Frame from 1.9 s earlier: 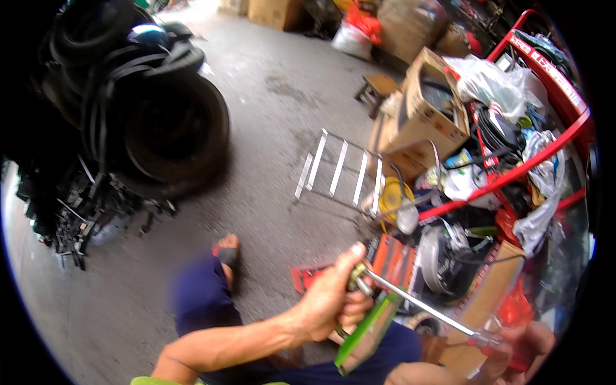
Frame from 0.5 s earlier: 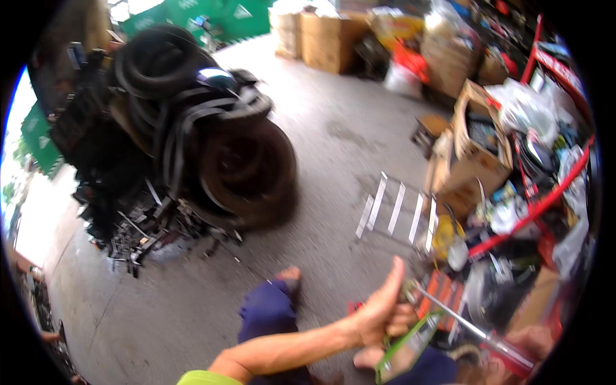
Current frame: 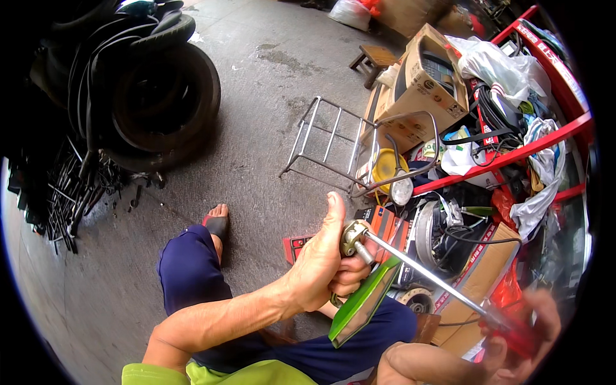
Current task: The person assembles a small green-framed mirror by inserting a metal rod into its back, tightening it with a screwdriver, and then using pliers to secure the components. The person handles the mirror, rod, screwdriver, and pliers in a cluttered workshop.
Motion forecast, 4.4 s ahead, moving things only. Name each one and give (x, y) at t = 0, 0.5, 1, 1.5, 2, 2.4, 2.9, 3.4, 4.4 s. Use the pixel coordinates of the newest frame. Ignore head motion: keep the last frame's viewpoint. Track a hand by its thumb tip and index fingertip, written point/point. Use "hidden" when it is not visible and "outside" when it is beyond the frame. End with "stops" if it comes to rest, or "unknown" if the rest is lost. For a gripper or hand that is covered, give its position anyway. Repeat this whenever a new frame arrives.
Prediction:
red-handled screwdriver: (467, 302) (479, 295) (473, 293) (473, 292) (473, 292) (473, 292) (472, 291) (471, 290) (467, 289)
left hand: (328, 193)/(368, 254) (336, 190)/(375, 253) (339, 193)/(373, 254) (340, 195)/(372, 256) (339, 195)/(371, 255) (343, 197)/(372, 258) (342, 198)/(372, 256) (338, 194)/(374, 254) unknown
right hand: (512, 330)/(554, 288) (538, 318)/(563, 287) (529, 328)/(563, 291) (535, 327)/(559, 291) (539, 316)/(559, 282) (551, 307)/(559, 286) (537, 325)/(561, 286) (534, 321)/(567, 281) (514, 329)/(550, 282)

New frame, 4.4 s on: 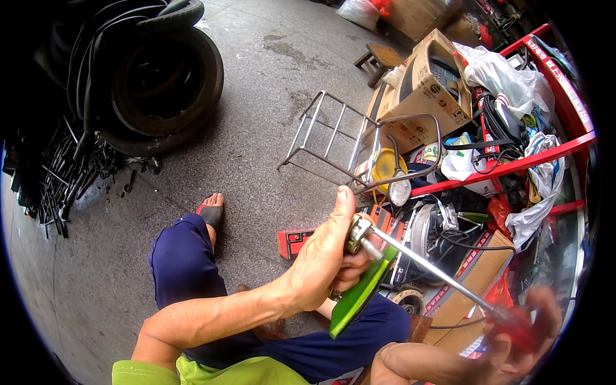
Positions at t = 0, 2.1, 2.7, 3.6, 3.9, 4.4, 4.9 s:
red-handled screwdriver: (467, 293) hidden (463, 269) (463, 270) (464, 272) (467, 268) (479, 264)

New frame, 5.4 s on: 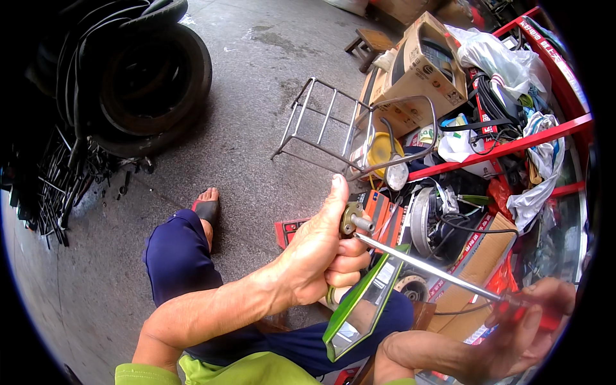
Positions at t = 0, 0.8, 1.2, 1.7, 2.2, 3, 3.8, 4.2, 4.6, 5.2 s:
green-framed mirror with metal stem: (364, 302) (359, 307) (356, 294) (355, 279) (353, 271) (355, 279) hidden hidden hidden hidden
red-handled screwdriver: (467, 286) (463, 283) (460, 296) (460, 276) (467, 265) (465, 269) hidden hidden hidden hidden
left hand: (334, 178)/(360, 231) (337, 178)/(361, 237) (333, 176)/(358, 236) (306, 156)/(360, 228) (290, 152)/(370, 227) (337, 166)/(344, 219) (366, 200)/(359, 181) (412, 170)/(414, 167) (439, 181)/(441, 174) (440, 184)/(443, 173)
right hand: (539, 305)/(563, 278) (536, 301)/(559, 268) (507, 334)/(561, 293) (534, 302)/(543, 268) (539, 278)/(551, 250) (531, 281)/(548, 248) (469, 243)/(506, 217) (429, 222)/(480, 195) (443, 213)/(491, 183) (428, 259)/(480, 227)

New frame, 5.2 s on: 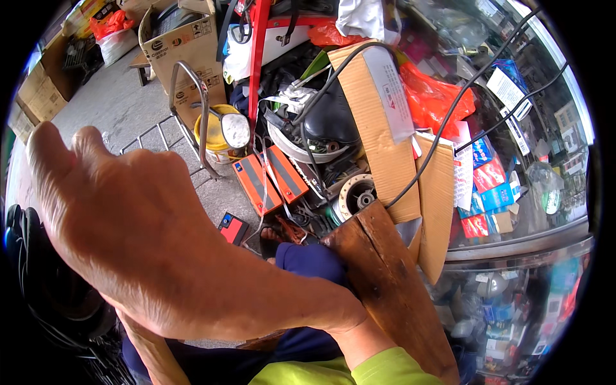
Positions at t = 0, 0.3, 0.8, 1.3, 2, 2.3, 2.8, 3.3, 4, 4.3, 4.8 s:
green-framed mirror with metal stem: hidden hidden (157, 343) (145, 308) (151, 311) (155, 306) (145, 291) (122, 310) (152, 309) (157, 293) (96, 247)
red-handled screwdriver: hidden hidden (75, 177) (43, 175) (304, 125) (300, 118) (249, 194) (174, 297) (181, 277) (184, 259) (202, 223)
green-framed mirror with metal stem: (316, 64) (316, 64) (316, 64) (316, 64) (316, 64) (305, 64) (173, 94) (67, 305) (95, 285) (94, 266) (98, 218)
left hand: (121, 187)/(113, 176) (83, 212)/(87, 207) (96, 214)/(97, 209) (107, 232)/(107, 209) (117, 267)/(122, 252) (125, 262)/(136, 250) (100, 256)/(115, 250) (65, 281)/(71, 263) (82, 263)/(114, 267) (99, 255)/(146, 239) (82, 264)/(91, 262)
right hand: (90, 326)/(61, 282) (76, 315)/(46, 268) (92, 335)/(55, 290) unknown

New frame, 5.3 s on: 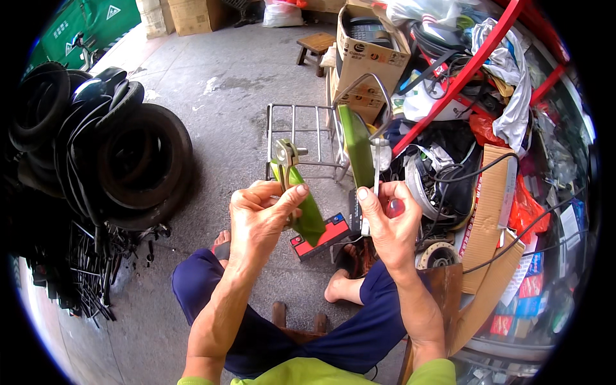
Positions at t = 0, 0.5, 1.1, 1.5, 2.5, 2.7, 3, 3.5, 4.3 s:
green-framed mirror with metal stem: (300, 204) (307, 225) (275, 238) (319, 214) (303, 231) (292, 225) (289, 222) (290, 234) (302, 263)
red-handled screwdriver: (393, 210) (384, 217) (371, 232) (359, 242) (377, 217) (365, 224) (362, 228) (357, 228) hidden
green-framed mirror with metal stem: (357, 149) (345, 155) (326, 245) (313, 267) (335, 237) (325, 233) (325, 236) (319, 233) (347, 247)
left hand: (302, 190)/(296, 195) (302, 190)/(295, 189) (286, 200)/(284, 199) (336, 221)/(326, 217) (307, 195)/(316, 197) (307, 197)/(312, 199) (302, 190)/(307, 193) (296, 188)/(303, 193) (306, 191)/(320, 201)
right hand: (363, 191)/(374, 200) (354, 203)/(360, 201) (364, 228)/(354, 226) (353, 237)/(340, 236) (343, 218)/(348, 216) (337, 224)/(345, 221) (335, 229)/(344, 223) (337, 225)/(345, 222) (370, 198)/(333, 198)

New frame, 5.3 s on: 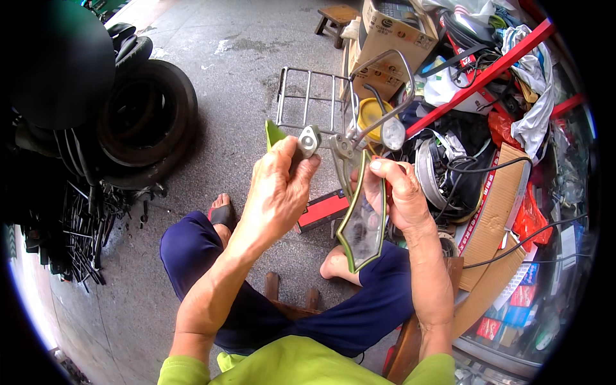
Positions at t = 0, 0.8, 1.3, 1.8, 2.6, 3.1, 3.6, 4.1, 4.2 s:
green-framed mirror with metal stem: (281, 142) (308, 189) (320, 219) (304, 203) (306, 202) (327, 208) (317, 223) (308, 237) (310, 239)
red-handled screwdriver: hidden hidden hidden hidden hidden (349, 261) (401, 181) (387, 192) (385, 191)
green-framed mirror with metal stem: (363, 214) (367, 205) (364, 209) (364, 204) (369, 210) (380, 211) (369, 219) (364, 238) (367, 242)
left hand: (316, 159)/(312, 157) (294, 138)/(311, 131) (325, 157)/(338, 155) (302, 144)/(317, 152) (295, 142)/(312, 155) (308, 149)/(326, 159) (317, 156)/(323, 173) (328, 172)/(320, 183) (330, 174)/(322, 183)
right hand: (378, 163)/(366, 181) (386, 156)/(369, 162) (384, 160)/(366, 172) (388, 160)/(372, 173) (386, 161)/(370, 172) (390, 160)/(372, 163) (368, 173)/(361, 182) (350, 193)/(367, 210) (348, 196)/(367, 214)

